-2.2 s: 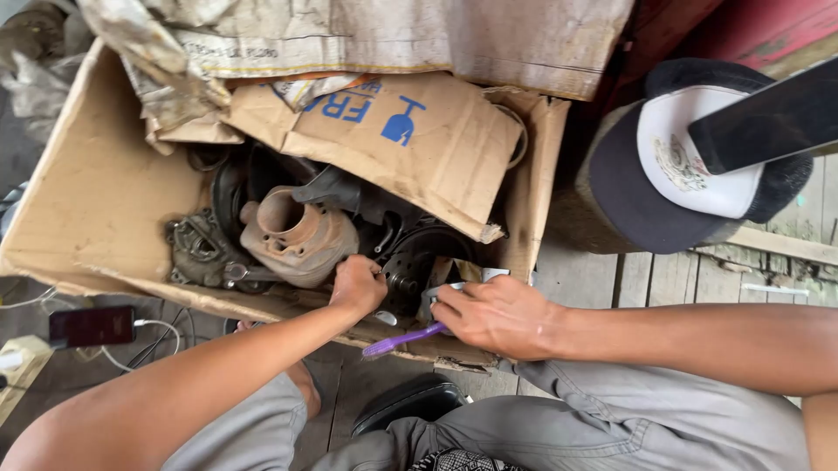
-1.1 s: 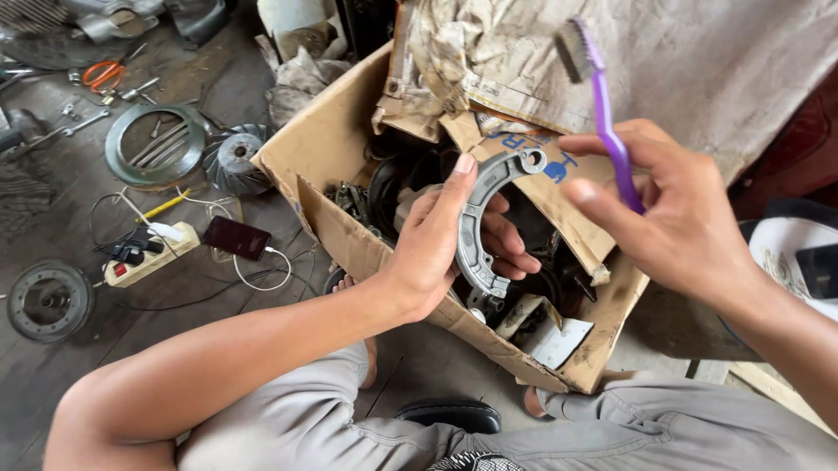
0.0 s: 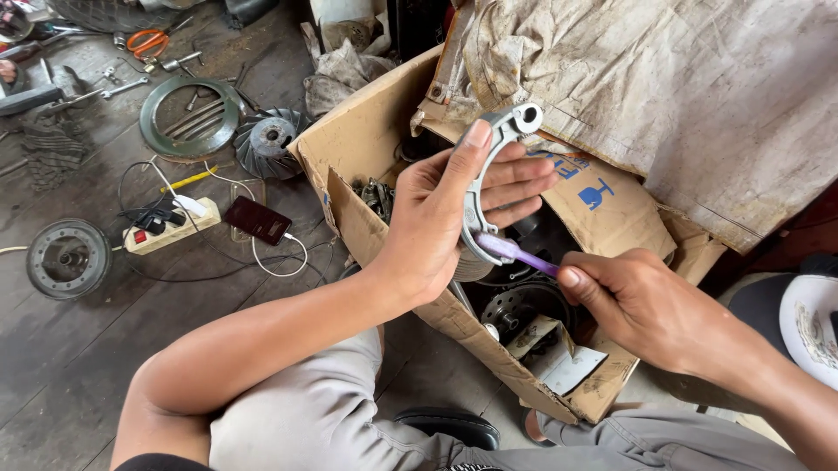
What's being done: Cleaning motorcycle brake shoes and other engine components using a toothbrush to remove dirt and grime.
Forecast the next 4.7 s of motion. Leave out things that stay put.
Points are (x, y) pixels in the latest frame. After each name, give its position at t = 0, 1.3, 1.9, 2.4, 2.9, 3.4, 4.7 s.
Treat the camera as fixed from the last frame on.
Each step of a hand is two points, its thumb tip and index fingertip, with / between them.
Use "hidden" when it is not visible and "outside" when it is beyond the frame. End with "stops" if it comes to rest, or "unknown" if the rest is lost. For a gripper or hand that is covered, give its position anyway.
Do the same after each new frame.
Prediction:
purple toothbrush: (543, 267) (590, 222) (546, 274) (592, 231) (583, 243) (628, 234) (623, 251)
curved metal brake shoe: (473, 186) (496, 224) (491, 211) (516, 237) (505, 240) (500, 233) (498, 241)
left hand: (477, 138)/(525, 150) (511, 169)/(538, 223) (491, 154)/(529, 193) (515, 177)/(574, 216) (504, 160)/(578, 205) (492, 149)/(558, 180) (501, 151)/(575, 198)
right hand: (563, 273)/(591, 312) (608, 239)/(605, 253) (569, 285)/(585, 306) (608, 249)/(607, 257) (607, 264)/(608, 274) (636, 254)/(631, 274) (633, 265)/(621, 278)

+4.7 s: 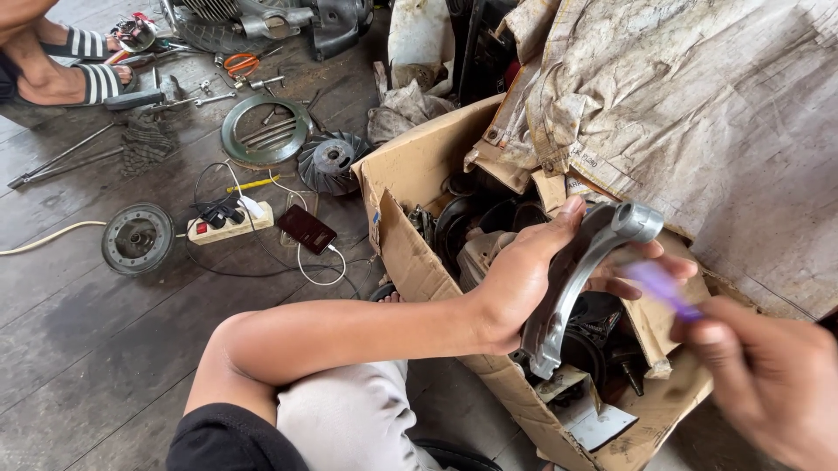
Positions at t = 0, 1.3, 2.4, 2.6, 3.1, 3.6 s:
purple toothbrush: (681, 307) (630, 357) (662, 389) (712, 298) (644, 359) (627, 354)
left hand: (583, 196)/(656, 247) (585, 191)/(664, 256) (591, 187)/(667, 254) (589, 191)/(655, 231) (599, 196)/(667, 256) (575, 192)/(635, 263)
right hand: (692, 322)/(676, 335) (653, 371)/(654, 417) (682, 390)/(667, 432) (733, 315)/(707, 342) (673, 364)/(683, 416) (651, 356)/(655, 410)

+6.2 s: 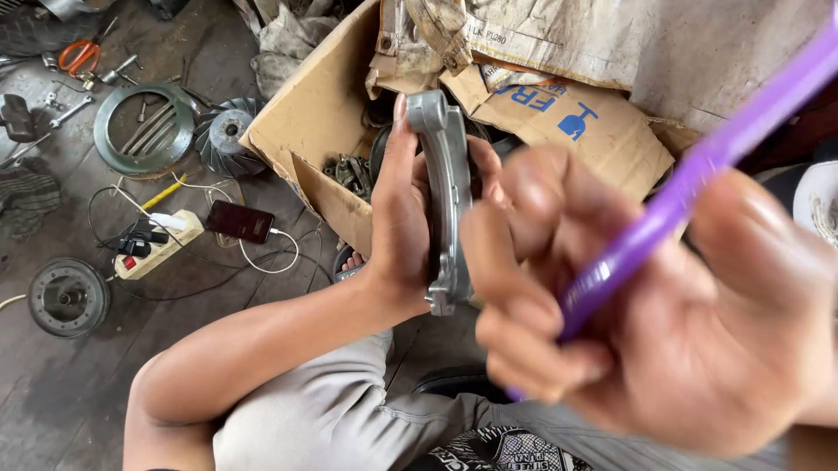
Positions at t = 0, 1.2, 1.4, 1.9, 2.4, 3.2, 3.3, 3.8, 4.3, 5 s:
purple toothbrush: (681, 190) (597, 220) (586, 244) (575, 257) (588, 228) (592, 222) (578, 241) (601, 212) (586, 267) (590, 228)
curved metal brake shoe: (448, 196) (440, 223) (461, 222) (466, 222) (470, 223) (473, 222) (467, 225) (477, 225) (468, 226) (462, 230)
left hand: (400, 114)/(484, 158) (425, 146)/(493, 198) (428, 138)/(508, 175) (442, 140)/(488, 203) (410, 163)/(509, 98) (431, 134)/(512, 191) (421, 126)/(504, 189) (420, 121)/(511, 193) (419, 126)/(513, 195) (407, 130)/(495, 192)

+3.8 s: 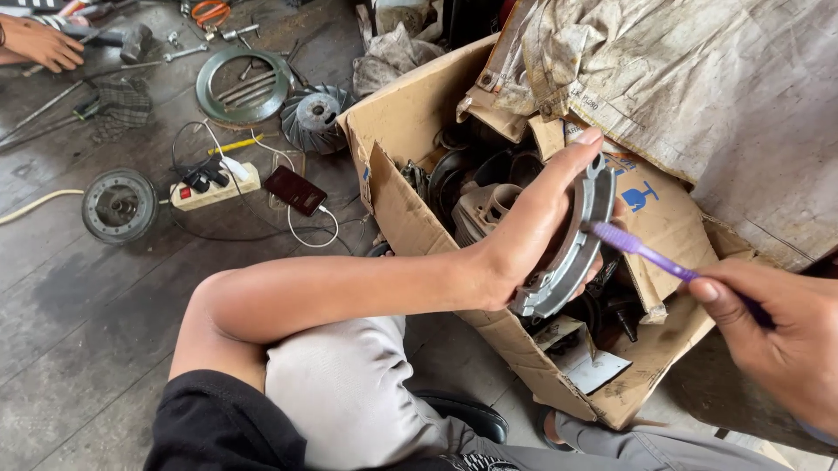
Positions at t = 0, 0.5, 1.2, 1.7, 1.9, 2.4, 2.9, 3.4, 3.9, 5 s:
purple toothbrush: (676, 270) (645, 315) (660, 281) (655, 288) (634, 327) (659, 293) (671, 287) (643, 326) (653, 307) (680, 272)
curved metal brake shoe: (588, 238) (581, 237) (577, 237) (574, 240) (575, 239) (576, 232) (581, 238) (582, 248) stops
left hand: (582, 139)/(619, 223) (577, 143)/(621, 225) (570, 143)/(607, 218) (571, 144)/(611, 225) (569, 140)/(608, 222) (566, 144)/(610, 215) (575, 147)/(614, 222) (582, 155)/(620, 230) (584, 161)/(623, 217) (579, 154)/(623, 236)
right hand: (695, 282)/(686, 286) (667, 323)/(657, 320) (675, 287)/(665, 288) (671, 297)/(657, 290) (651, 341)/(641, 339) (675, 306)/(657, 292) (687, 300)/(666, 297) (658, 339)/(645, 327) (668, 319)/(648, 305) (695, 287)/(674, 277)

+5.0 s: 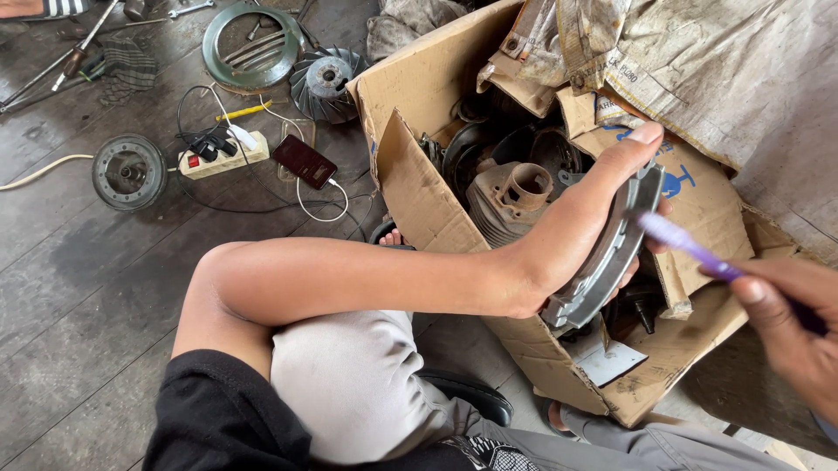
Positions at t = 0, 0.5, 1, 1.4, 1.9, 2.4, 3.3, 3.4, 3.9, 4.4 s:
purple toothbrush: (720, 267) (689, 308) (680, 319) (720, 272) (698, 282) (728, 273) (694, 269) (662, 296) (645, 301) (641, 298)
curved metal brake shoe: (619, 245) (624, 249) (621, 249) (618, 255) (619, 260) (614, 250) (612, 256) (617, 258) (606, 275) (585, 283)
left hand: (635, 131)/(670, 227) (647, 142)/(675, 212) (645, 144)/(674, 215) (663, 152)/(674, 219) (674, 174)/(674, 229) (656, 148)/(659, 203) (642, 159)/(662, 219) (657, 179)/(663, 241) (668, 209)/(654, 267) (646, 226)/(633, 275)
right hand: (737, 285)/(711, 272) (702, 323)/(682, 307) (691, 336)/(677, 317) (736, 289)/(720, 265) (714, 302)/(702, 273) (750, 289)/(738, 274) (738, 288)/(726, 270) (710, 313)/(701, 298) (688, 316)/(694, 298) (669, 310)/(684, 298)

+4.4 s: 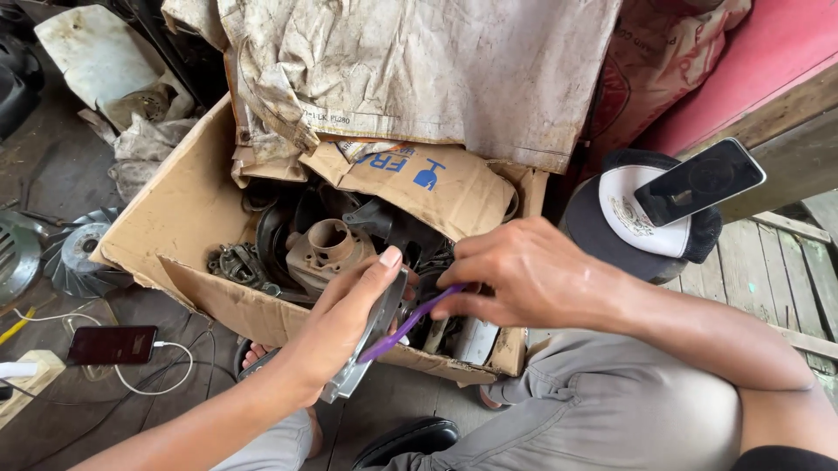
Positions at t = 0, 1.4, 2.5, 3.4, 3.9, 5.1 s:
purple toothbrush: (422, 311) (477, 229) (450, 249) (449, 277) (462, 226) (449, 257)
curved metal brake shoe: (376, 327) (359, 293) (366, 293) (372, 297) (366, 295) (365, 297)
left hand: (386, 257)/(415, 291) (384, 235)/(390, 269) (320, 211)/(396, 226) (332, 218)/(402, 241) (316, 214)/(384, 229) (317, 219)/(396, 234)
right hand: (443, 310)/(453, 289) (484, 228)/(502, 201) (474, 253)/(476, 251) (471, 282)/(481, 276) (489, 234)/(490, 231) (475, 264)/(471, 254)

